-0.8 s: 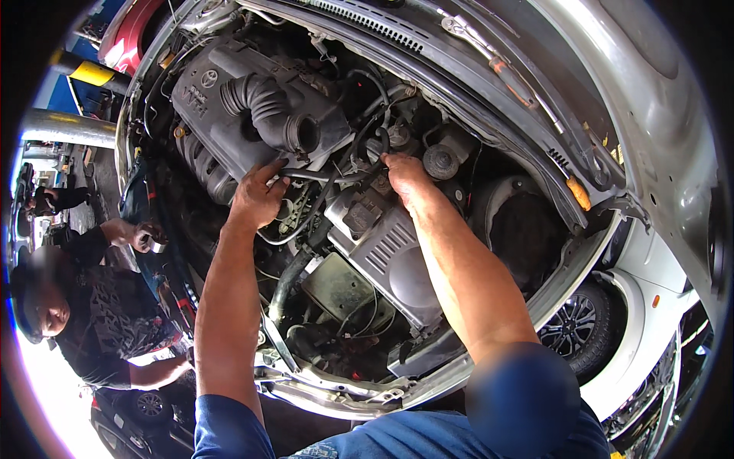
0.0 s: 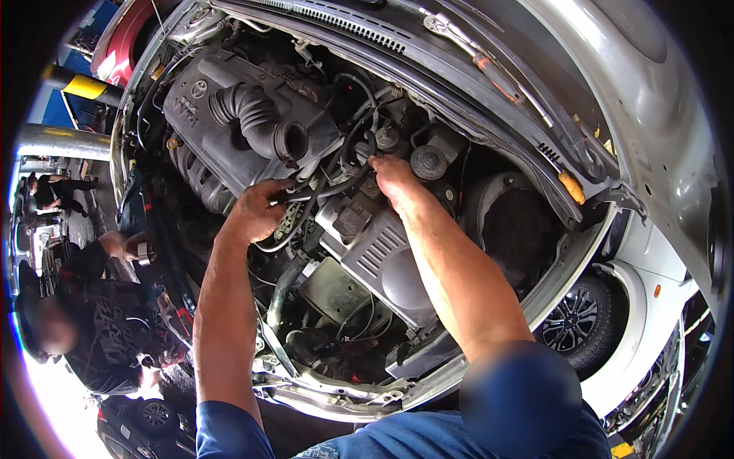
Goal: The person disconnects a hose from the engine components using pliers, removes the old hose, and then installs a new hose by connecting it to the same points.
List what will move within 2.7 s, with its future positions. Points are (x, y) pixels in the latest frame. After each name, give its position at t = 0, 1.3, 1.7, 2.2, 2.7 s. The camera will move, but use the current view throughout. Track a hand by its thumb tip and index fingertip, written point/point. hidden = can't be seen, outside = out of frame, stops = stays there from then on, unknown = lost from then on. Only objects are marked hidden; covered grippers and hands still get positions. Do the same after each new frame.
metal pliers: (289, 190) (322, 174) stops
left hand: (277, 208)/(290, 183) (318, 183)/(328, 172) (321, 185)/(333, 173) (322, 192)/(339, 173) (329, 188)/(332, 173)

